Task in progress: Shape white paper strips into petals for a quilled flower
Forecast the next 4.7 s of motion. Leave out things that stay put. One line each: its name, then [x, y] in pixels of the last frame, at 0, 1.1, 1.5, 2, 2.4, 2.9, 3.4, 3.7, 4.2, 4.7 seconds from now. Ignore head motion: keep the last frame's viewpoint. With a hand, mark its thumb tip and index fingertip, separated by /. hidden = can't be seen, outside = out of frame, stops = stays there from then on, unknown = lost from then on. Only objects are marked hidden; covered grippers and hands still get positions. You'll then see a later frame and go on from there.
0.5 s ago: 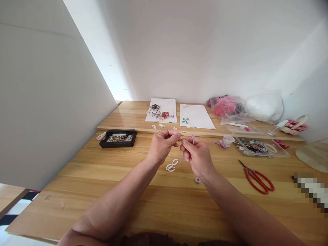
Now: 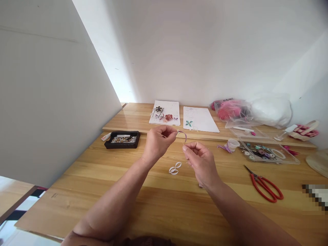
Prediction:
curved lilac thread-wrapped paper strip: [184, 134] [188, 137] [183, 136] [193, 154] [192, 144] [184, 136] [193, 156] [192, 144] [185, 136] [189, 147]
left hand: [177, 133]/[177, 134] [183, 135]/[179, 138] [178, 135]/[176, 136] [187, 149]/[183, 151] [187, 142]/[182, 144] [176, 136]/[176, 137] [187, 151]/[184, 153] [187, 141]/[182, 144] [178, 136]/[177, 137] [183, 143]/[181, 146]
right hand: [183, 147]/[186, 152] [184, 146]/[188, 150] [182, 147]/[184, 151] [191, 141]/[191, 141] [185, 144]/[186, 147] [180, 148]/[185, 153] [191, 141]/[191, 143] [186, 142]/[188, 146] [183, 147]/[188, 153] [190, 143]/[190, 146]

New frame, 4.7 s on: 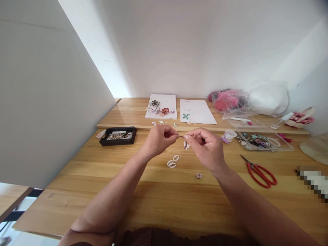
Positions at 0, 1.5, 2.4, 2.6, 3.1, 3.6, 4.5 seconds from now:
curved lilac thread-wrapped paper strip: [185, 139] [192, 148] [186, 143] [192, 149] [185, 130] [184, 134] [192, 147]
left hand: [179, 136]/[177, 139] [186, 144]/[184, 146] [179, 139]/[179, 142] [185, 144]/[183, 146] [179, 129]/[175, 131] [178, 132]/[175, 135] [185, 143]/[181, 144]
right hand: [186, 136]/[186, 139] [190, 133]/[190, 135] [188, 135]/[189, 138] [190, 132]/[190, 134] [181, 141]/[183, 143] [187, 135]/[187, 137] [185, 134]/[185, 135]

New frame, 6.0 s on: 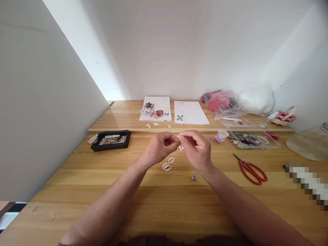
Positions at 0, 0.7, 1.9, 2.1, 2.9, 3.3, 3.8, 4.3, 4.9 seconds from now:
curved lilac thread-wrapped paper strip: [183, 141] [183, 142] [178, 131] [176, 130] [183, 146] [182, 143] [186, 146] [177, 130] [175, 130]
left hand: [181, 142]/[176, 146] [183, 143]/[179, 146] [172, 131]/[169, 134] [168, 130]/[167, 131] [178, 144]/[175, 145] [179, 143]/[177, 144] [180, 144]/[177, 145] [169, 130]/[167, 132] [168, 129]/[166, 131]
right hand: [181, 137]/[180, 139] [181, 138]/[180, 139] [174, 142]/[175, 144] [172, 142]/[173, 145] [180, 137]/[180, 139] [181, 138]/[179, 140] [179, 136]/[182, 139] [174, 142]/[176, 144] [174, 140]/[177, 143]

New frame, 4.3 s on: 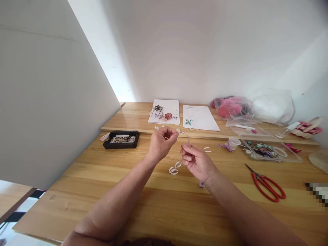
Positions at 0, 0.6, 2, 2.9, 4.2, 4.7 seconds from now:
curved lilac thread-wrapped paper strip: [187, 135] [185, 135] [195, 152] [184, 135] [187, 134] [185, 137]
left hand: [179, 134]/[177, 136] [177, 133]/[175, 135] [189, 147]/[184, 149] [177, 135]/[176, 136] [179, 133]/[176, 135] [179, 137]/[177, 138]

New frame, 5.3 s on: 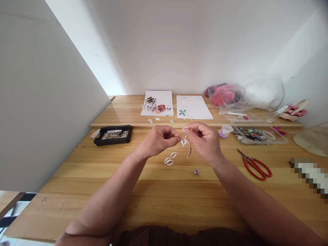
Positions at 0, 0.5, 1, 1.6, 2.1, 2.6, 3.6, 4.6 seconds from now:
curved lilac thread-wrapped paper strip: [189, 144] [186, 133] [175, 125] [188, 139] [175, 125] [188, 145] [178, 128] [184, 131]
left hand: [182, 140]/[178, 141] [180, 130]/[175, 133] [168, 127]/[168, 128] [181, 136]/[177, 137] [167, 127]/[168, 128] [180, 140]/[178, 144] [169, 129]/[171, 130] [178, 128]/[174, 131]
right hand: [184, 131]/[185, 132] [178, 136]/[181, 137] [173, 139]/[176, 142] [181, 131]/[183, 135] [174, 138]/[176, 142] [182, 132]/[183, 136] [175, 138]/[179, 144] [179, 133]/[181, 136]

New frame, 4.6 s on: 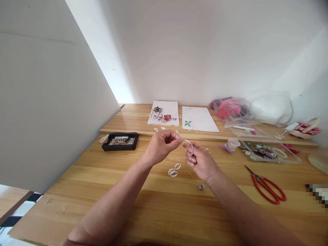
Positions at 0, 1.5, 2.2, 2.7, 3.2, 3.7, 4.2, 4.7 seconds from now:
curved lilac thread-wrapped paper strip: [190, 143] [197, 147] [198, 195] [182, 196] [176, 193] [175, 189] [175, 192] [173, 187]
left hand: [183, 140]/[180, 143] [188, 143]/[185, 147] [190, 193]/[187, 196] [179, 200]/[179, 201] [175, 201]/[174, 200] [172, 198]/[171, 196] [171, 202]/[171, 197] [169, 196]/[169, 192]
right hand: [184, 145]/[186, 148] [182, 148]/[185, 151] [185, 187]/[191, 191] [185, 196]/[188, 197] [184, 198]/[188, 201] [185, 198]/[189, 200] [184, 199]/[188, 201] [183, 199]/[186, 201]

